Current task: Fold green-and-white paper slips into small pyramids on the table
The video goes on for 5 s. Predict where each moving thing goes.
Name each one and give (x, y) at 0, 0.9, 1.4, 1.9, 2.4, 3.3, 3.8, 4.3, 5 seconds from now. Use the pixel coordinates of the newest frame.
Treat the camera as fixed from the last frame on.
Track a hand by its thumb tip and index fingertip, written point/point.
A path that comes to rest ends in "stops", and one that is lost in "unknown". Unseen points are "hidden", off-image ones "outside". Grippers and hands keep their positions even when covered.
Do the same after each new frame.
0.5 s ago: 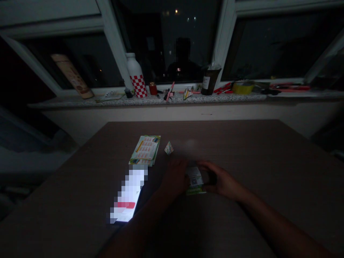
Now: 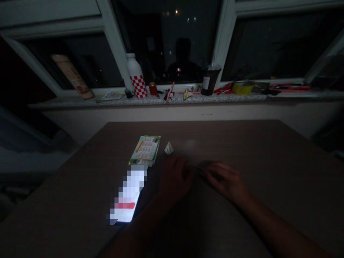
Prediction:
green-and-white paper slip: (196, 170) (196, 173) (199, 173) (201, 178) (203, 171) (199, 167) (201, 169) (193, 168) (200, 177)
left hand: (190, 172)/(188, 163) (191, 170)/(190, 171) (189, 175)/(191, 166) (199, 179)/(199, 181) (195, 178)/(195, 180) (192, 172)/(188, 161) (205, 190)/(194, 164) (189, 168)/(194, 169) (193, 171)/(195, 166)
right hand: (207, 173)/(204, 172) (204, 183)/(201, 182) (210, 178)/(207, 179) (207, 175)/(207, 176) (219, 165)/(221, 168) (209, 171)/(205, 174) (210, 176)/(203, 171) (207, 173)/(204, 166) (207, 179)/(208, 183)

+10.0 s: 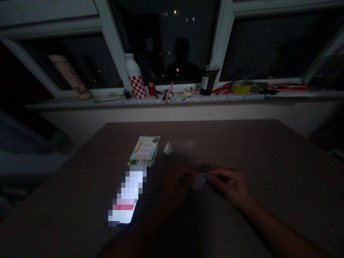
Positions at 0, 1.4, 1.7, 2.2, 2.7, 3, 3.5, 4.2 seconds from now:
green-and-white paper slip: (199, 181) (198, 180) (199, 180) (198, 180) (192, 180) stops
left hand: (195, 175)/(196, 176) (192, 173)/(193, 174) (193, 173)/(193, 174) (192, 172)/(192, 173) (187, 169)/(189, 172) (186, 170)/(188, 173) stops
right hand: (207, 176)/(204, 178) (207, 177)/(205, 178) (208, 176)/(206, 178) (206, 176)/(205, 178) (201, 173)/(198, 174) (198, 175)/(195, 175) (197, 174)/(196, 175) (196, 177)/(195, 175)

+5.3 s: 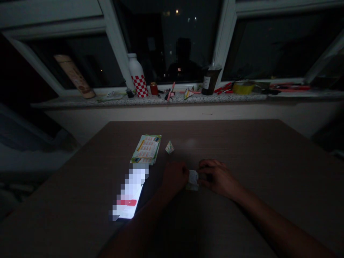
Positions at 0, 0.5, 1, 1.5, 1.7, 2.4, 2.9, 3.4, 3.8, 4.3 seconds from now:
green-and-white paper slip: (192, 180) (192, 180) (192, 174) (198, 177) (199, 177) (202, 184) (202, 186) (200, 175) (201, 176) (203, 176)
left hand: (186, 170)/(187, 172) (186, 169)/(187, 172) (187, 166)/(188, 170) (193, 168)/(190, 170) (194, 169)/(191, 171) (197, 174)/(194, 176) (199, 175)/(196, 176) (193, 171)/(192, 168) (199, 179)/(201, 177) (201, 185)/(204, 184)
right hand: (201, 182)/(196, 173) (202, 189)/(197, 174) (201, 177)/(199, 166) (207, 167)/(205, 170) (206, 170)/(203, 168) (208, 176)/(206, 177) (211, 182)/(210, 183) (207, 175)/(206, 175) (207, 180)/(203, 178) (205, 183)/(205, 185)

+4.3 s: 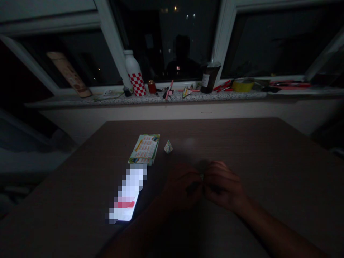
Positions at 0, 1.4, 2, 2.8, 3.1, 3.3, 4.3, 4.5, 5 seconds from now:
left hand: (200, 186)/(203, 185) (190, 178)/(192, 178) (200, 183)/(204, 185) (193, 175)/(194, 175) (193, 176)/(197, 169) (197, 177)/(199, 177) (199, 183)/(203, 186) (197, 182)/(201, 185) (197, 180)/(198, 180)
right hand: (204, 185)/(203, 187) (210, 180)/(208, 177) (206, 182)/(206, 185) (214, 172)/(212, 164) (206, 172)/(205, 167) (208, 168)/(205, 172) (208, 181)/(209, 182) (211, 177)/(213, 180) (207, 181)/(204, 175)

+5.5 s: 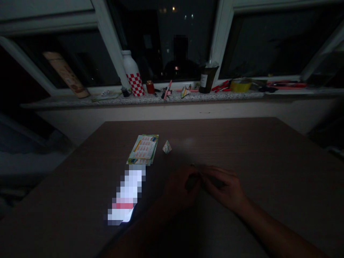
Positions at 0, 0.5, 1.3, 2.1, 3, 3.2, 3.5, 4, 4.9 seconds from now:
green-and-white paper slip: (197, 169) (200, 173) (199, 176) (200, 178) (200, 181) (201, 180) (200, 175) (200, 182) (193, 176)
left hand: (198, 182)/(199, 173) (193, 175)/(193, 174) (199, 182)/(197, 183) (190, 178)/(190, 180) (199, 177)/(200, 178) (197, 177)/(199, 178) (187, 169)/(189, 171) (196, 181)/(195, 172) (189, 174)/(183, 172)
right hand: (204, 179)/(199, 174) (208, 177)/(205, 175) (203, 184)/(201, 184) (210, 180)/(208, 181) (204, 178)/(201, 167) (203, 181)/(200, 166) (206, 173)/(203, 163) (205, 178)/(199, 164) (201, 189)/(199, 191)

